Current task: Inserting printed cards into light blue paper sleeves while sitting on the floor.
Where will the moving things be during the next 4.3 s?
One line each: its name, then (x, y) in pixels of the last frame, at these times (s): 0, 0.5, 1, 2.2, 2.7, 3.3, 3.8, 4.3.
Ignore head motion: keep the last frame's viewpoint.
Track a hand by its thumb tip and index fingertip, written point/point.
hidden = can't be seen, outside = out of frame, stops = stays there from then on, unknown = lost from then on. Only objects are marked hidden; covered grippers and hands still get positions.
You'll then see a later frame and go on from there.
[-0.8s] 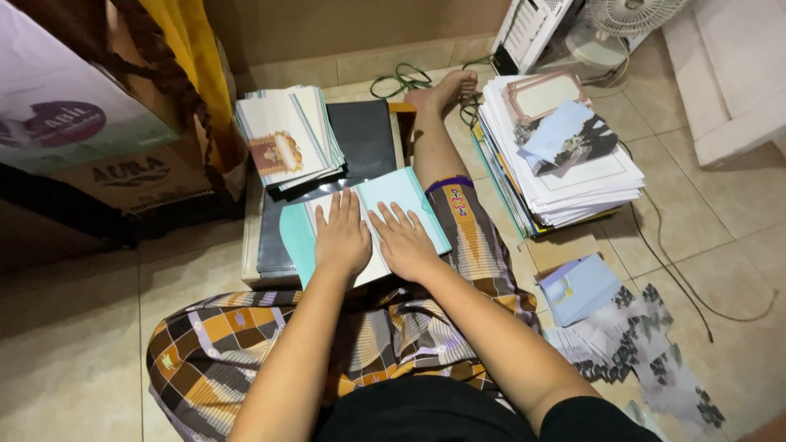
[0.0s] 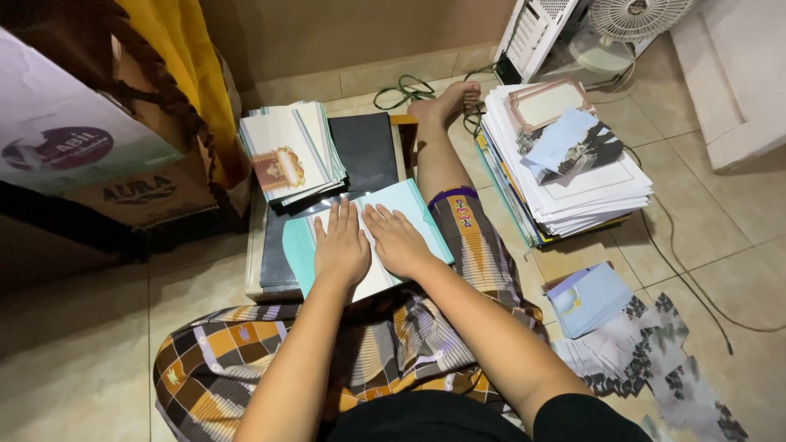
right hand: (380, 237)/(363, 214) (392, 252)/(375, 229) (391, 258)/(377, 232) (389, 247)/(377, 223) (388, 249)/(377, 225) (388, 246)/(378, 223) (390, 247)/(381, 224) (391, 257)/(381, 233)

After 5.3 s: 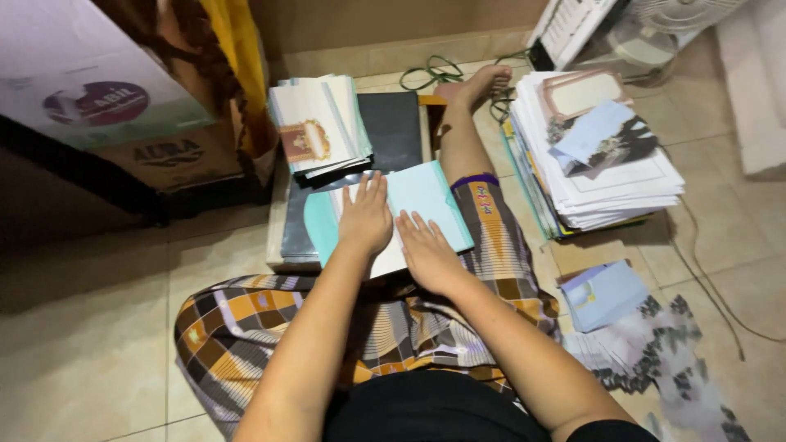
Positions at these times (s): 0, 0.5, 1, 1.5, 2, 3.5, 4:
teal and white folding invitation card: (388, 220) (384, 217) (389, 219) (396, 222) (378, 222) (363, 230) (367, 234)
left hand: (383, 205)/(382, 180) (380, 221)/(377, 195) (379, 219)/(373, 190) (385, 257)/(403, 221) (366, 214)/(358, 182) (383, 221)/(378, 192) (388, 211)/(384, 186)
right hand: (407, 248)/(397, 219) (399, 226)/(390, 201) (419, 254)/(420, 234) (444, 229)/(441, 224) (417, 241)/(416, 218) (410, 235)/(395, 210) (414, 244)/(403, 218)

